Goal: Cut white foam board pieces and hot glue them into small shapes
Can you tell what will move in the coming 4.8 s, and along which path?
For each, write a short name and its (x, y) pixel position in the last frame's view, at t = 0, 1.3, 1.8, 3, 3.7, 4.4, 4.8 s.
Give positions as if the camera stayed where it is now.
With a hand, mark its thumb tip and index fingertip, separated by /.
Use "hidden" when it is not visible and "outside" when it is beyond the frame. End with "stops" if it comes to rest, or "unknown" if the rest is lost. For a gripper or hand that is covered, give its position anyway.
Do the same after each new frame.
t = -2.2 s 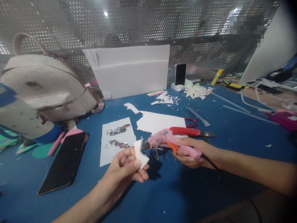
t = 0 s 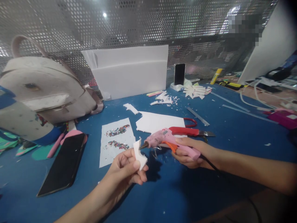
pink hot glue gun: (167, 137) (169, 134) (169, 134) (169, 137) (168, 138) (171, 132) (171, 132)
left hand: (142, 162)/(143, 164) (143, 162)/(143, 163) (143, 163)/(143, 164) (143, 163)/(144, 161) (143, 163)/(143, 165) (139, 155)/(138, 157) (134, 151)/(137, 150)
right hand: (173, 138)/(186, 155) (175, 133)/(185, 150) (176, 136)/(187, 153) (175, 135)/(188, 152) (175, 137)/(189, 155) (178, 133)/(189, 148) (177, 133)/(185, 148)

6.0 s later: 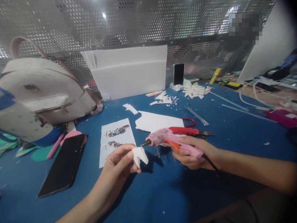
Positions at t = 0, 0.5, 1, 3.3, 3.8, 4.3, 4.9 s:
pink hot glue gun: (168, 137) (168, 136) (168, 137) (176, 123) (176, 130) (178, 131) (185, 116)
small notched white foam piece: (139, 155) (138, 155) (138, 154) (151, 165) (151, 165) (151, 165) (157, 171)
right hand: (175, 137)/(189, 154) (176, 137)/(189, 154) (175, 137)/(188, 154) (183, 126)/(190, 142) (183, 133)/(194, 148) (184, 137)/(196, 150) (190, 120)/(198, 136)

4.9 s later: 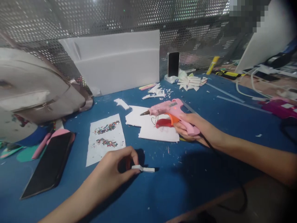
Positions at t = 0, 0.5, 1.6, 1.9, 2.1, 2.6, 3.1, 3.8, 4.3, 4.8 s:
pink hot glue gun: (173, 110) (174, 110) (171, 114) (170, 117) (166, 127) (163, 137) stops
small notched white foam piece: (143, 168) (136, 153) (128, 151) (125, 153) (124, 167) (127, 172) (124, 173) (122, 172) (124, 171) (126, 170)
left hand: (136, 166)/(137, 165) (124, 152)/(133, 156) (122, 149)/(124, 145) (115, 148)/(119, 150) (114, 157)/(123, 160) (119, 161)/(128, 164) (120, 162)/(128, 166) (119, 161)/(126, 164) (121, 159)/(127, 162) (122, 161)/(130, 163)
right hand: (178, 115)/(185, 131) (180, 114)/(187, 131) (178, 118)/(186, 135) (177, 118)/(185, 135) (174, 125)/(187, 142) (173, 139)/(188, 154) (172, 141)/(189, 157) (171, 140)/(188, 154) (170, 138)/(185, 153) (171, 141)/(185, 157)

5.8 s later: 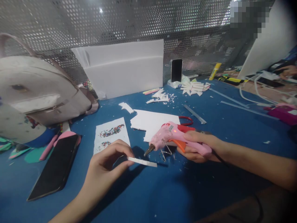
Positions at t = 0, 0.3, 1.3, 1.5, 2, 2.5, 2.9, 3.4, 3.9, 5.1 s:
pink hot glue gun: (172, 134) (171, 137) (169, 139) (169, 140) (168, 141) (168, 141) (167, 142) (168, 142) hidden (167, 141)
small notched white foam piece: (143, 162) (141, 166) (141, 169) (142, 169) (144, 175) (143, 173) (144, 174) (145, 174) (145, 174) (139, 168)
left hand: (133, 161)/(132, 160) (134, 158)/(132, 157) (135, 162)/(133, 161) (136, 164)/(131, 159) (138, 169)/(126, 158) (137, 166)/(125, 156) (138, 167)/(125, 157) (140, 168)/(126, 158) (139, 168)/(125, 158) (134, 159)/(119, 153)
right hand: (183, 134)/(196, 152) (183, 138)/(197, 154) (180, 140)/(196, 158) (180, 142)/(195, 158) (178, 142)/(194, 159) (178, 143)/(192, 159) stops

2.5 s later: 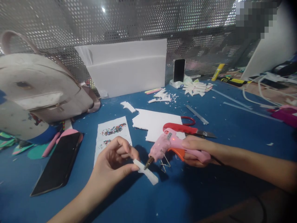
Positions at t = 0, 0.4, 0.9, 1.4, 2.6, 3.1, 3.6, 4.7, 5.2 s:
pink hot glue gun: (170, 141) (170, 141) (170, 142) hidden (170, 141) (170, 141) (171, 141) (174, 131) (170, 136)
small notched white foam piece: (146, 172) (147, 173) (148, 173) (148, 173) (142, 166) (140, 164) (136, 160) (134, 151) (142, 163)
left hand: (140, 165)/(128, 154) (141, 165)/(128, 155) (142, 166)/(128, 157) (142, 166)/(128, 157) (137, 158)/(122, 151) (135, 156)/(120, 150) (132, 153)/(118, 148) (129, 145)/(125, 136) (137, 154)/(130, 141)

